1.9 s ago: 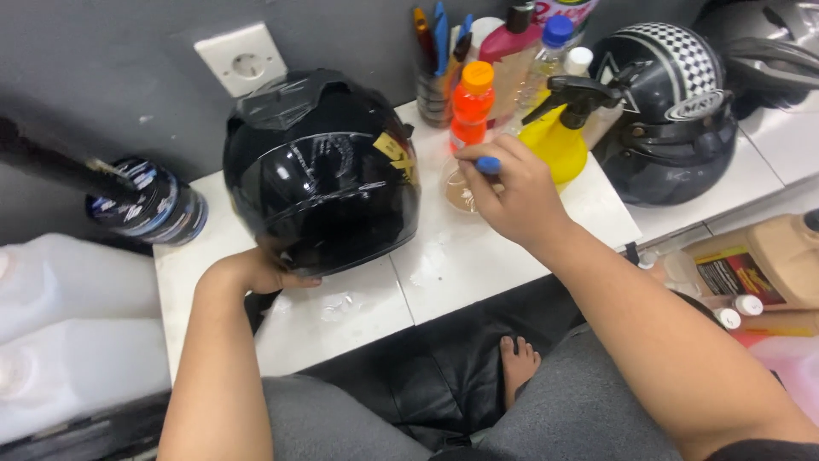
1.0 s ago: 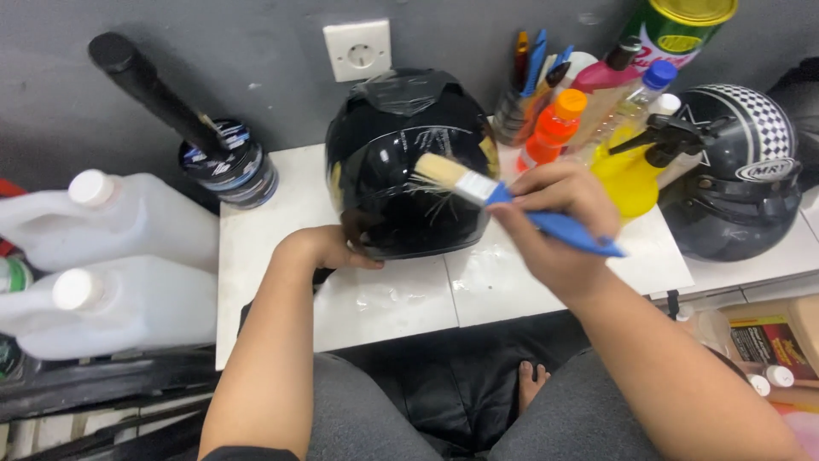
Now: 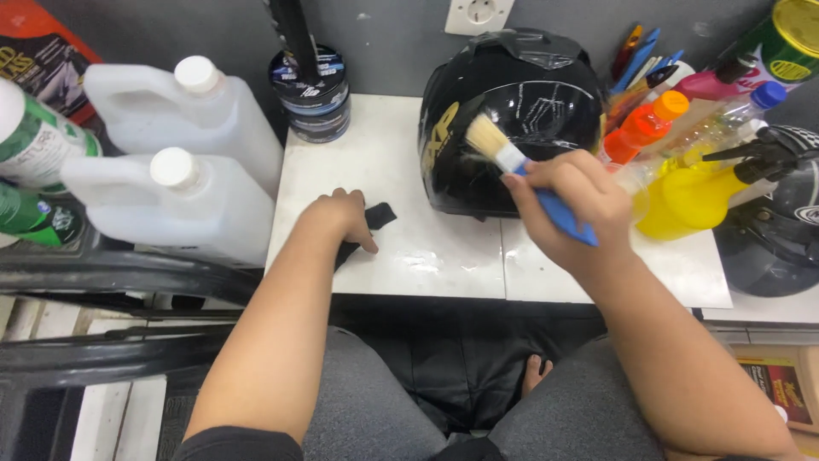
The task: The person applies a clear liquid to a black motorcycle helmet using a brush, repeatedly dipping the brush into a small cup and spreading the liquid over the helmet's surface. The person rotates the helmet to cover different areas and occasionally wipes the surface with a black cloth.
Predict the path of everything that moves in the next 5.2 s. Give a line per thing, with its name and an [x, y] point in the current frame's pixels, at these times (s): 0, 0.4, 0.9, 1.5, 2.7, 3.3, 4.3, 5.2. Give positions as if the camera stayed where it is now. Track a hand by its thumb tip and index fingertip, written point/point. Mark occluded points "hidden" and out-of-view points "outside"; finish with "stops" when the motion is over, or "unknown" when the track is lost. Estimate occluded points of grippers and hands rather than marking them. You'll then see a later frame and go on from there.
blue-handled paintbrush: [527, 174] [525, 181] [500, 175] [458, 217] [495, 208] [527, 221] [564, 211] [590, 226]
black cloth: [363, 228] [433, 235] [453, 231] [455, 239] [473, 240] [472, 241] [487, 235] [534, 256]
left hand: [373, 248]/[357, 206] [459, 219]/[440, 203] [428, 208]/[423, 206] [430, 200]/[427, 198] [449, 207]/[463, 195] [448, 202]/[482, 194] [442, 206]/[470, 191] [476, 224]/[501, 213]
right hand: [508, 177]/[522, 187] [511, 181]/[524, 194] [487, 183]/[499, 191] [449, 219]/[455, 224] [483, 220]/[490, 222] [517, 233]/[526, 237] [551, 226]/[573, 225] [576, 248]/[591, 240]

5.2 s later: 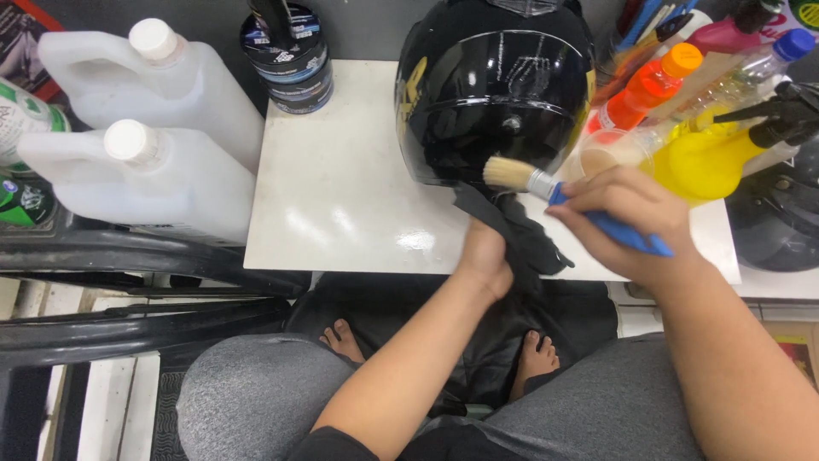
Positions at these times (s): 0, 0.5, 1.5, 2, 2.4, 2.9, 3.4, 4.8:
glossy black helmet with gold BXP logo: [494, 92] [471, 85] stops
blue-handled paintbrush: [563, 196] [562, 193] [582, 183] [563, 198] [567, 185] [581, 179] [580, 187] [609, 140]
black cloth: [514, 230] [472, 219] [475, 228] [498, 236] [329, 267] [388, 238] [404, 245] [427, 254]
left hand: [453, 198]/[482, 186] [439, 182]/[469, 170] [439, 186]/[445, 179] [478, 198]/[444, 210] [453, 270]/[420, 231] [447, 234]/[406, 210] [454, 243]/[421, 214] [468, 251]/[439, 224]
right hand: [549, 221]/[563, 212] [548, 202]/[562, 207] [566, 186]/[582, 183] [547, 208]/[553, 199] [541, 183]/[556, 184] [560, 174]/[567, 179] [558, 186]/[567, 193] [604, 140]/[606, 149]

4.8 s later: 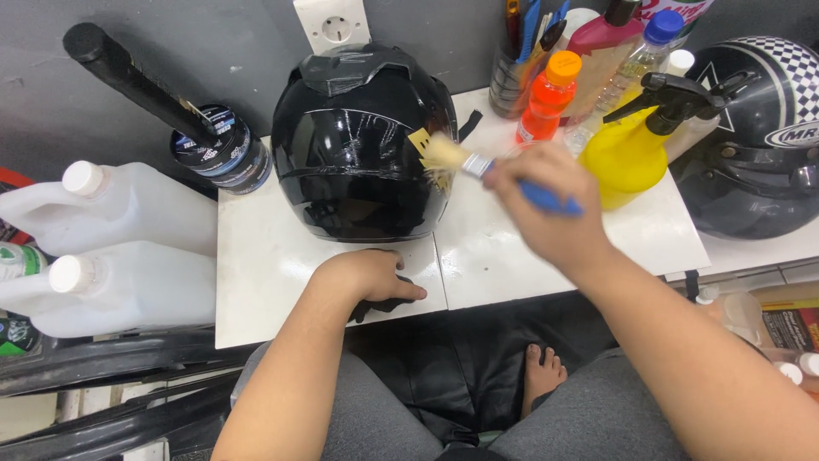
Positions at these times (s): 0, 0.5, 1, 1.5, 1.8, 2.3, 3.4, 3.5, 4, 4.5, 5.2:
blue-handled paintbrush: [494, 173] [497, 151] [476, 150] [432, 186] [405, 190] [386, 154] [390, 163] [397, 194] [455, 174] [486, 159] [470, 165]
black cloth: [381, 302] [393, 298] [396, 302] [396, 307] [384, 309] [340, 312] [317, 317] [317, 317] [318, 301] [368, 296] [398, 281]
left hand: [417, 293]/[393, 268] [430, 288]/[406, 262] [437, 299]/[411, 272] [434, 297]/[410, 268] [420, 299]/[397, 268] [372, 302]/[360, 266] [353, 316]/[342, 284] [349, 315]/[336, 285] [352, 274]/[356, 262] [417, 259]/[395, 236] [332, 208]/[363, 193]
right hand: [490, 173]/[493, 182] [510, 127]/[492, 157] [477, 141]/[475, 157] [432, 188]/[431, 197] [398, 203]/[397, 207] [374, 152]/[378, 165] [383, 168]/[386, 174] [385, 198]/[388, 209] [445, 173]/[452, 182] [481, 153]/[485, 167] [469, 164]/[471, 172]

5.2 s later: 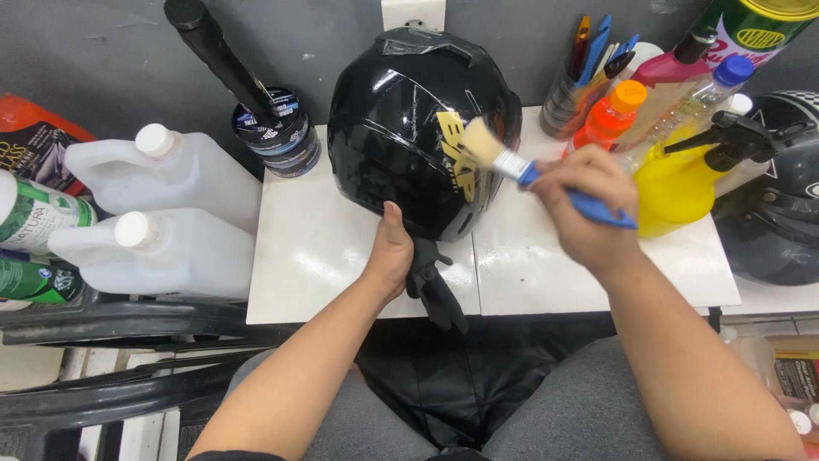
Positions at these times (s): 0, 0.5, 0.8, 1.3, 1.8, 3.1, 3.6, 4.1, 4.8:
glossy black helmet with gold BXP logo: [424, 133] [420, 128] [417, 125] [415, 123] [404, 127] [413, 130] stops
blue-handled paintbrush: [536, 177] [513, 175] [499, 179] [445, 188] [425, 160] [465, 197] [490, 184] [493, 212] [521, 175]
black cloth: [433, 282] [425, 268] [421, 266] [415, 267] [408, 267] [410, 269] [414, 267] [405, 269] [404, 266]
left hand: [382, 202]/[407, 193] [344, 182]/[390, 166] [341, 174]/[389, 158] [341, 161]/[403, 146] [333, 165]/[397, 154] [333, 171]/[403, 157] [339, 167]/[388, 156] [327, 161]/[400, 150] [327, 163]/[366, 148]
right hand: [535, 176]/[536, 184] [509, 176]/[511, 185] [496, 182]/[498, 192] [435, 194]/[440, 200] [410, 163]/[417, 170] [458, 209]/[462, 214] [483, 188]/[486, 198] [486, 219]/[490, 222] [517, 176]/[520, 184]

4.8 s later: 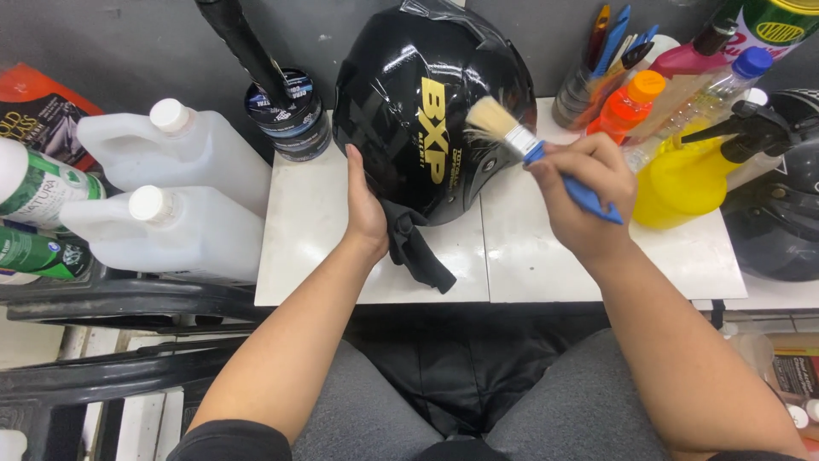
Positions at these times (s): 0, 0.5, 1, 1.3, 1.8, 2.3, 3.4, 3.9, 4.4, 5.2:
blue-handled paintbrush: [540, 156] [527, 155] [519, 157] [513, 150] [474, 129] [471, 122] [480, 140] [492, 138] [510, 151] [521, 169]
black cloth: [416, 248] [407, 247] [403, 251] [358, 259] [344, 271] [358, 279] [375, 281] [377, 279] [369, 273] [378, 265]
left hand: [344, 141]/[380, 129] [336, 139]/[368, 128] [340, 140]/[362, 147] [351, 150]/[363, 197] [398, 226]/[381, 231] [370, 289]/[374, 241] [381, 286]/[386, 265] [382, 285]/[388, 263] [380, 276]/[382, 252] [387, 284]/[388, 249]
right hand: [536, 157]/[538, 166] [520, 156]/[524, 166] [514, 156]/[517, 166] [512, 153]/[511, 162] [462, 122]/[465, 135] [469, 116]/[467, 133] [478, 153]/[469, 156] [483, 147]/[487, 138] [505, 160]/[508, 153] [510, 176]/[514, 172]

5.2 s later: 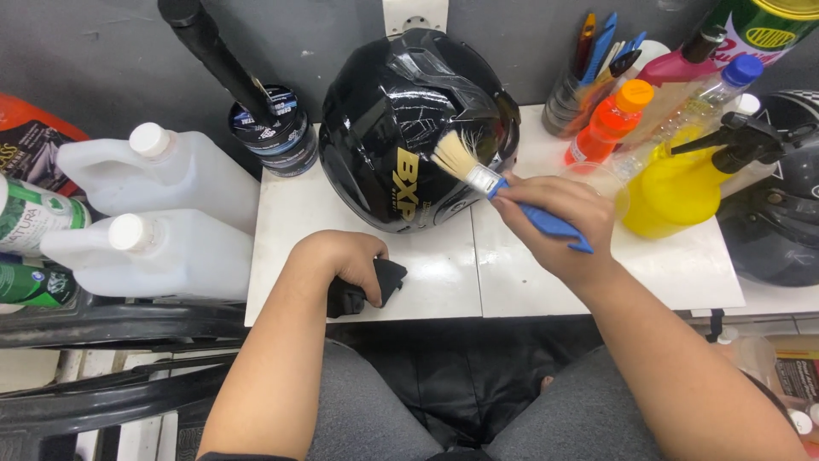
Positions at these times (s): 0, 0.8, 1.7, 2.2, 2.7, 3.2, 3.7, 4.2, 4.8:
blue-handled paintbrush: [503, 191] [505, 182] [540, 165] [521, 184] [529, 170] [537, 185] [535, 205] [553, 182] [457, 225]
black cloth: [365, 287] [396, 283] [372, 295] [324, 290] [340, 284] [349, 281] [351, 278] [340, 272] [337, 272]
left hand: [373, 307]/[375, 269] [409, 290]/[418, 261] [399, 261]/[370, 261] [370, 250]/[336, 238] [395, 250]/[349, 223] [400, 247]/[360, 228] [401, 246]/[361, 229] [394, 231]/[358, 196] [387, 225]/[372, 205]
right hand: [492, 197]/[496, 194] [496, 188]/[502, 187] [539, 161]/[541, 163] [509, 189]/[515, 186] [523, 168]/[527, 169] [523, 186]/[528, 188] [521, 207]/[525, 206] [547, 184]/[547, 185] [458, 228]/[456, 227]

